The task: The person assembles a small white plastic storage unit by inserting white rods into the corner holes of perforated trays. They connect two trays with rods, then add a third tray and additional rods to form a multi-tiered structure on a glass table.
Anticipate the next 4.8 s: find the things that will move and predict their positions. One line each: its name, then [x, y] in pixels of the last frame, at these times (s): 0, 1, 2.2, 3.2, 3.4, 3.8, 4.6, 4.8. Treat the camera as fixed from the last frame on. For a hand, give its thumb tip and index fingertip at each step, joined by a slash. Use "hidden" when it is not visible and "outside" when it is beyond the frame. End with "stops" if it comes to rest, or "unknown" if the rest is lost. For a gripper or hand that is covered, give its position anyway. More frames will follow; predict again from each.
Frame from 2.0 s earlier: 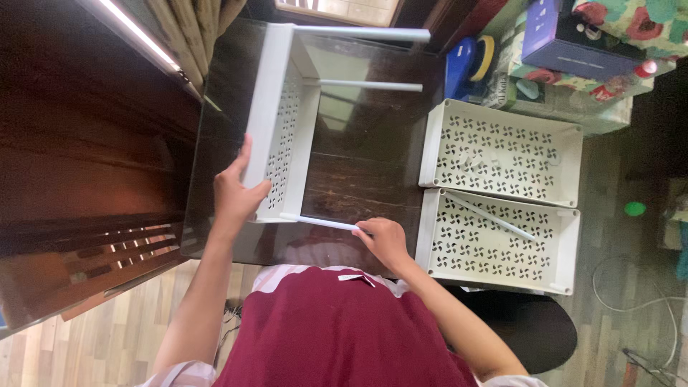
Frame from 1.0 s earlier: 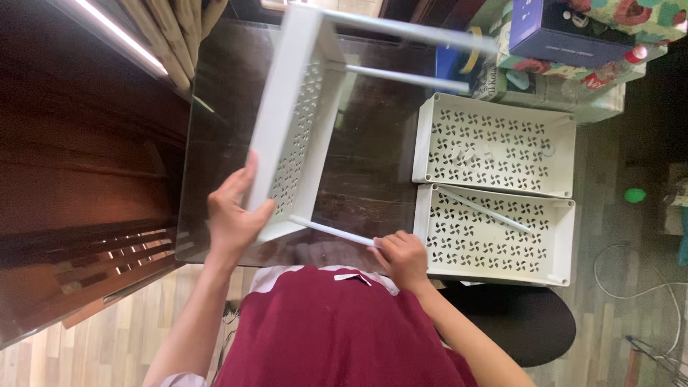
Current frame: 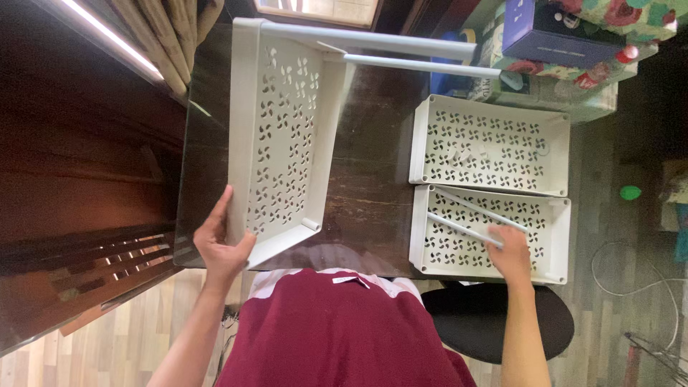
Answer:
white perforated plastic tray: [284, 140] [280, 141] [294, 181] [295, 182] [289, 186] [285, 202] [285, 216] [291, 219]
white plastic rod: [469, 231] [492, 252] stops
white plastic rod: [371, 40] [386, 205] [402, 254] hidden hidden hidden [486, 223] [486, 223]
white plastic rod: [423, 66] [391, 62] [403, 108] [397, 109] [386, 111] [382, 133] [383, 156] [397, 161]
left hand: [248, 231]/[229, 187] [303, 219]/[247, 179] [313, 234]/[288, 205] [300, 200]/[273, 155] [298, 204]/[291, 136] [280, 220]/[282, 147] [277, 232]/[287, 162] [284, 235]/[295, 166]
right hand: [487, 239]/[489, 228] [377, 207]/[383, 195] [406, 255]/[414, 247] [445, 166]/[460, 159] [390, 134]/[392, 123] [389, 137]/[384, 126] [390, 163]/[392, 156] [403, 168]/[403, 152]

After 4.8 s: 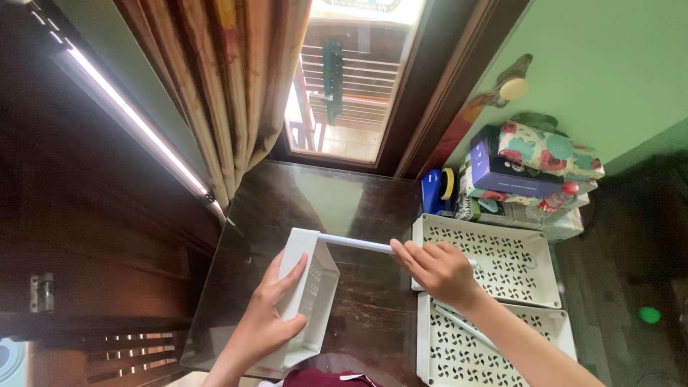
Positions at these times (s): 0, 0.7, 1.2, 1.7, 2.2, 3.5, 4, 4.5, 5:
white perforated plastic tray: [305, 301] [315, 307] [320, 308] [328, 324] [311, 316] [510, 333] [500, 332] [497, 333] [406, 335]
white perforated plastic tray: [495, 347] [495, 347] [495, 347] [495, 347] [495, 347] [495, 347] [495, 347] [452, 344] [413, 342]
white plastic rod: [396, 250] [411, 278] [402, 246] [412, 292] [499, 253] hidden hidden hidden hidden
left hand: [298, 315]/[310, 255] [306, 329]/[325, 267] [298, 315]/[306, 258] [307, 359]/[318, 299] [274, 355]/[260, 303] [440, 332]/[427, 287] [430, 332]/[413, 295] [428, 337]/[418, 304] [340, 329]/[346, 313]
right hand: [397, 256]/[396, 243] [404, 269]/[409, 291] [405, 247]/[400, 238] [409, 290]/[421, 303] [503, 264]/[505, 259] [603, 357]/[609, 347] [587, 345]/[591, 336] [579, 330]/[553, 332] [484, 353]/[469, 353]

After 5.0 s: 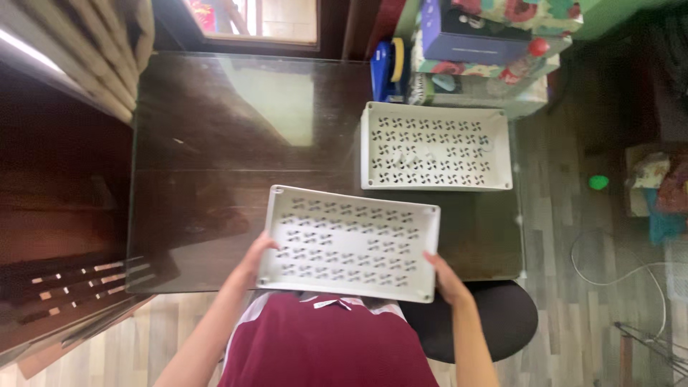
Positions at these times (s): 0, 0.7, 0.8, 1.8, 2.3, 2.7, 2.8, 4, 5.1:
white perforated plastic tray: [349, 244] [263, 207] [261, 206] [249, 121] [237, 105] [206, 87] [190, 84] [162, 157] [269, 231]
white perforated plastic tray: [349, 249] [262, 212] [259, 211] [243, 122] [219, 119] [184, 114] stops
left hand: [277, 245]/[286, 229] [198, 215]/[220, 213] [197, 215]/[212, 205] [184, 157]/[198, 148] [177, 153]/[171, 150] [142, 133]/[141, 117] [124, 126]/[123, 103] [101, 150]/[103, 121] [208, 272]/[204, 248]
right hand: [426, 252]/[415, 253] [351, 211]/[345, 206] [353, 211]/[346, 207] [340, 145]/[337, 145] [337, 146]/[345, 142] [345, 121]/[348, 115] [347, 114]/[347, 107] [374, 130]/[374, 134] [360, 262]/[362, 243]

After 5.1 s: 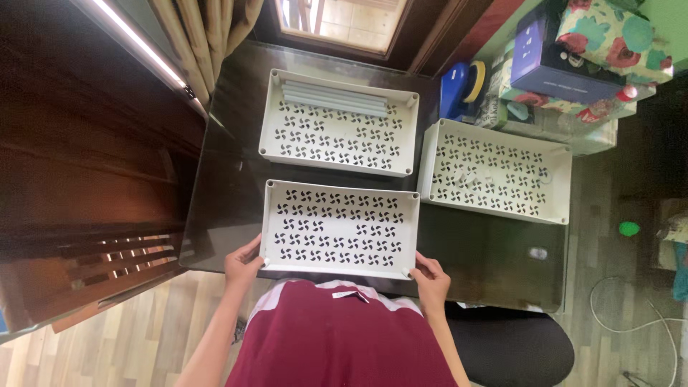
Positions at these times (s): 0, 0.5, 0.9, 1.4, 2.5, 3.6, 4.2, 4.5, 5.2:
white perforated plastic tray: [340, 229] [336, 227] [338, 223] [334, 218] [334, 218] [334, 218] [324, 221] stops
white plastic rod: [334, 106] [334, 106] [334, 106] [334, 106] [349, 114] [431, 242] [438, 227] [440, 220] [425, 209]
left hand: [263, 258]/[261, 234] [263, 250]/[262, 231] [264, 246]/[263, 229] [249, 181]/[248, 175] [266, 158]/[258, 150] [269, 220]/[251, 192] [327, 258]/[314, 200] stops
right hand: [411, 271]/[416, 252] [404, 268]/[408, 251] [406, 263]/[409, 245] [414, 192]/[416, 190] [383, 125]/[382, 117] [451, 276]/[457, 261] [462, 239]/[464, 234] [463, 231]/[464, 226] [451, 212]/[446, 212]

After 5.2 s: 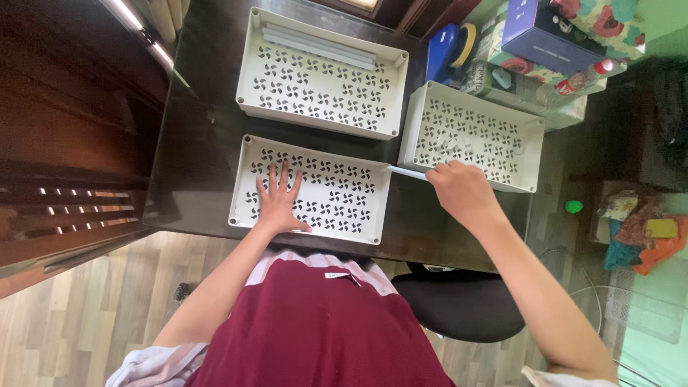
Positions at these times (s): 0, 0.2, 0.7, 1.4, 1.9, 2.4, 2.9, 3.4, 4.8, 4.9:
white plastic rod: [419, 175] [416, 165] [410, 162] [419, 160] stops
white plastic rod: [318, 54] [318, 54] [318, 54] [318, 54] [308, 66] [334, 123] [414, 244] [416, 266] [395, 244] [417, 264]
right hand: [442, 182]/[437, 181] [437, 166]/[435, 168] [419, 159]/[429, 161] [341, 99]/[347, 81] [341, 88]/[340, 77] [355, 163]/[345, 168] [430, 269]/[434, 260] [436, 286]/[439, 277] [399, 248]/[405, 254] [379, 237]/[392, 223]

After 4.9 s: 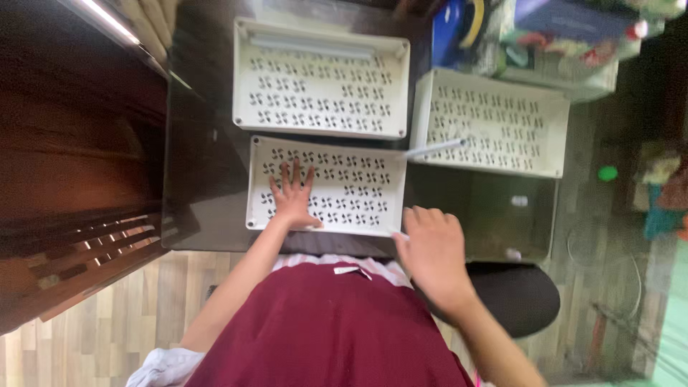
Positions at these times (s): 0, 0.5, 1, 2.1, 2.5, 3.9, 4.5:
white perforated plastic tray: [327, 187] [334, 195] [329, 195] [336, 202] [334, 204] [329, 200] [329, 198]
white plastic rod: [312, 49] [312, 49] [311, 70] [303, 164] [297, 163] [252, 148] [252, 148]
white plastic rod: [313, 43] [313, 43] [313, 43] [313, 43] [313, 43] [313, 43] [306, 70]
left hand: [318, 227]/[310, 164] [327, 233]/[316, 174] [326, 234]/[316, 173] [266, 201]/[245, 185] [270, 189]/[253, 167] [263, 184]/[260, 162] [261, 184]/[258, 161]
right hand: [397, 238]/[410, 223] [326, 94]/[334, 76] [342, 92]/[344, 61] [330, 167]/[330, 156] [320, 166]/[323, 162] [206, 93]/[241, 114] [333, 89]/[335, 54]

